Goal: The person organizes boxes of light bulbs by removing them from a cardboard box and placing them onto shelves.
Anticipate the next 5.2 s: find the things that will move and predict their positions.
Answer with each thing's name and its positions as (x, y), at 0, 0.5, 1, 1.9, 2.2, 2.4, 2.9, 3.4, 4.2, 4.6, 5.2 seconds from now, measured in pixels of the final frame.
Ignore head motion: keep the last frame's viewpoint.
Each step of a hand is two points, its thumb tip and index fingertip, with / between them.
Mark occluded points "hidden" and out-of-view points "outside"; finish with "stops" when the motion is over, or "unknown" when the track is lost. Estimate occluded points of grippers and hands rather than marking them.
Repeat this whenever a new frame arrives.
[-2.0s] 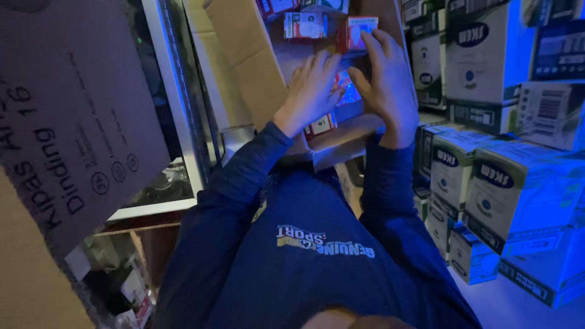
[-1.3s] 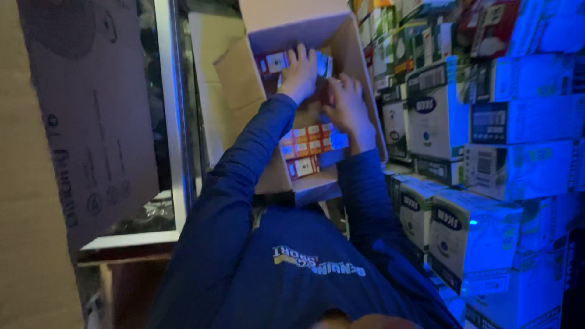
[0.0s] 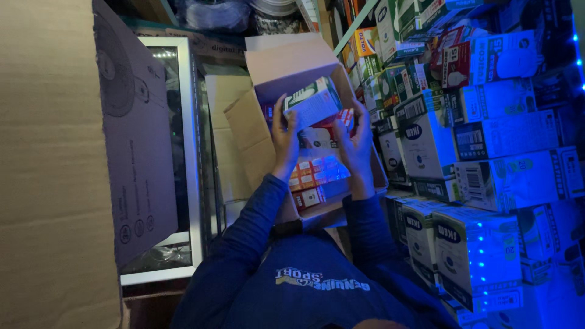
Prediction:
green and white bulb box: (312, 102) (280, 100) (244, 100) (256, 110) (258, 117) (269, 125) (295, 140) (314, 153) (318, 164) (326, 172) (320, 176)
red and white bulb box: (269, 111) hidden hidden (312, 152) (321, 167) (337, 199) (340, 187) (335, 180) (343, 188) (366, 198) (377, 265)
red Yusicom 10W bulb box: (343, 122) (303, 128) (274, 121) (286, 134) (287, 143) (294, 150) (312, 163) (309, 163) (304, 163) (308, 163) (301, 171)
red Yusicom 5W bulb box: (316, 138) hidden hidden hidden (322, 122) (344, 141) (348, 145) (338, 145) (333, 148) stops
left hand: (295, 113)/(286, 96) (258, 112)/(266, 110) (224, 122)/(216, 109) (232, 130)/(241, 121) (230, 138)/(239, 121) (236, 146)/(248, 127) (289, 152)/(261, 139) (320, 174)/(304, 152) (321, 195)/(311, 165) (331, 210)/(318, 176) (356, 264)/(339, 229)
right hand: (337, 122)/(354, 101) (361, 111)/(345, 99) (284, 147)/(277, 121) (297, 150)/(295, 106) (320, 180)/(336, 119) (329, 206)/(364, 144) (328, 190)/(370, 153) (327, 190)/(352, 154) (339, 185)/(357, 166) (358, 193)/(384, 177) (371, 273)/(411, 248)

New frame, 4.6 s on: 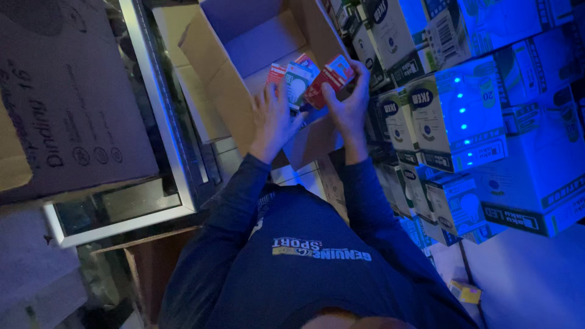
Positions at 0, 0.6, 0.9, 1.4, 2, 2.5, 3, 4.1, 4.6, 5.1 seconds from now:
green and white bulb box: (297, 83) (297, 95) stops
red and white bulb box: (329, 80) (343, 138) (371, 185) (384, 222) (478, 284) (477, 243) (499, 249) (486, 203) (489, 205) (484, 202)
red Yusicom 10W bulb box: (277, 78) (276, 92) stops
left hand: (304, 116)/(281, 76) (328, 151)/(301, 112) (350, 195)/(340, 166) (368, 231)/(359, 197) (414, 269)/(421, 233) (424, 249)/(424, 214) (432, 246)/(435, 213) (447, 247)/(460, 217) (442, 249)/(461, 222) (441, 255)/(457, 228)
right hand: (325, 86)/(350, 61) (342, 153)/(382, 120) (358, 200)/(408, 170) (369, 234)/(415, 229) (455, 291)/(494, 309) (456, 250)/(500, 259) (479, 258)/(525, 274) (495, 224)/(514, 211) (471, 222)/(525, 224) (465, 245)/(486, 246)

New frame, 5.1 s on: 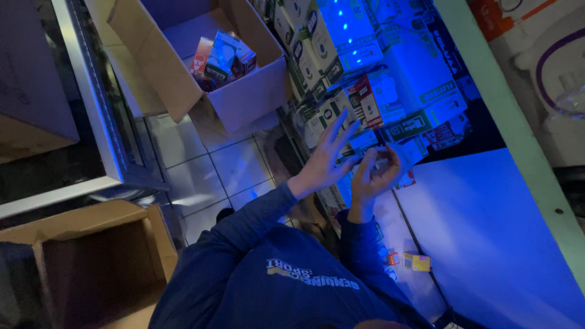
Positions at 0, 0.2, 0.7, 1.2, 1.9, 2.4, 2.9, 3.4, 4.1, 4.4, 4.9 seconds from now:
green and white bulb box: (221, 56) (221, 56) (221, 56) (216, 46) (214, 19) (218, 38) (253, 78) outside outside outside outside
left hand: (354, 162)/(357, 123) (350, 163)/(348, 124) (258, 106)/(251, 76) (216, 54)/(201, 28) (214, 41)/outside (197, 62)/(204, 11) (246, 100)/(224, 55) outside outside outside outside
right hand: (373, 151)/(389, 146) (363, 157)/(370, 153) (276, 106)/(279, 98) (238, 45)/(259, 31) (215, 28)/(240, 14) (240, 42)/(258, 32) (273, 114)/(300, 91) outside outside outside outside

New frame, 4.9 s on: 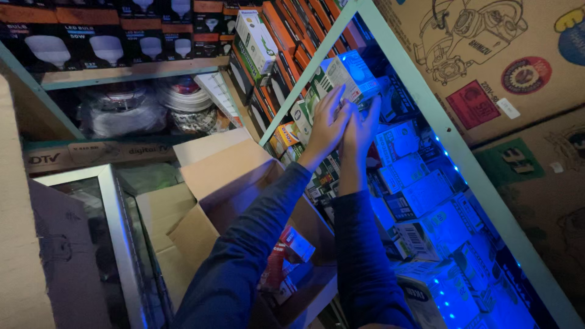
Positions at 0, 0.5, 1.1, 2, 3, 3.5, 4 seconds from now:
green and white bulb box: (353, 77) (357, 92) hidden hidden hidden hidden hidden
red Yusicom 10W bulb box: (273, 268) (273, 268) (273, 268) (272, 258) (303, 283) outside outside
red Yusicom 5W bulb box: (299, 246) (299, 246) (296, 246) (292, 246) (329, 261) outside outside
left hand: (347, 107)/(343, 85) (324, 179)/(322, 156) (297, 259)/(293, 236) (285, 279)/(271, 243) (299, 286)/(278, 255) outside/(328, 327) outside
right hand: (350, 105)/(370, 91) (332, 173)/(337, 157) (305, 250)/(298, 236) (303, 261)/(298, 246) (343, 278)/(343, 260) outside outside

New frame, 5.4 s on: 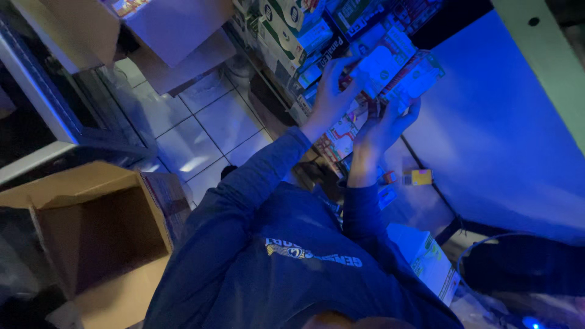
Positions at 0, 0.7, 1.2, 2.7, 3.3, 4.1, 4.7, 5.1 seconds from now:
red Yusicom 10W bulb box: (380, 62) (376, 52) (376, 48) (357, 48) (357, 48) (361, 53) stops
red Yusicom 5W bulb box: (413, 80) (409, 69) (409, 71) (396, 29) (402, 22) (388, 23) stops
left hand: (361, 79)/(352, 57) (377, 89)/(348, 50) (376, 78)/(347, 45) (362, 79)/(362, 52) (367, 77)/(369, 45) (333, 105)/(325, 72) (201, 50)/(184, 21) (145, 1)/outside
right hand: (395, 101)/(415, 93) (387, 87)/(412, 77) (404, 92)/(428, 77) (373, 63)/(411, 37) (374, 65)/(406, 41) (340, 101)/(350, 80) (216, 46)/(216, 25) outside

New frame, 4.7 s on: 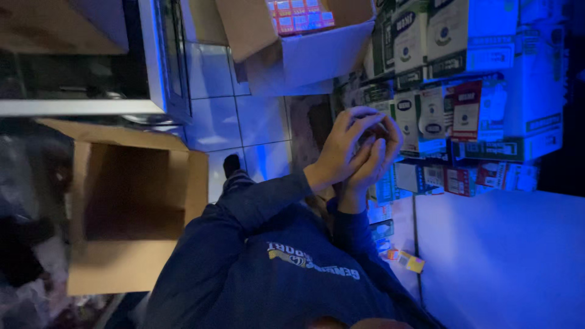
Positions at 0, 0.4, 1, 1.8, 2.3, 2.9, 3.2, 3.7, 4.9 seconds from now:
left hand: (372, 138)/(379, 116) (349, 75)/(352, 42) outside (293, 18)/(289, 11) (288, 11)/outside (288, 12)/outside (289, 13)/(288, 0) (288, 15)/(288, 0) (289, 10)/outside
right hand: (384, 141)/(388, 120) (360, 76)/(363, 57) outside (297, 31)/(298, 35) (297, 45)/(297, 44) (294, 54)/(296, 52) (293, 51)/(296, 45) (292, 55)/(295, 50) (293, 48)/(296, 36)

